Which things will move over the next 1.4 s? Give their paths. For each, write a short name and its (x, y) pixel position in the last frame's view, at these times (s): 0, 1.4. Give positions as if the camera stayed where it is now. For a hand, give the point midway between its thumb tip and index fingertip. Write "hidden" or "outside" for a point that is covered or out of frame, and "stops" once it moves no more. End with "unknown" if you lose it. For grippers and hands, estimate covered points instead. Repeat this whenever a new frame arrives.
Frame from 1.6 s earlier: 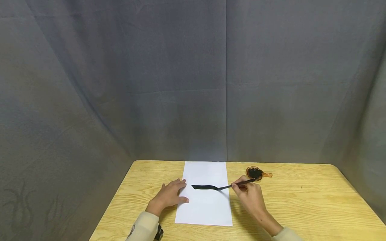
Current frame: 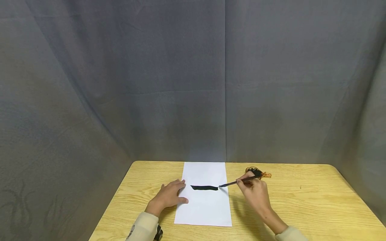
black calligraphy brush: (240, 181) (247, 173)
right hand: (237, 177) (241, 170)

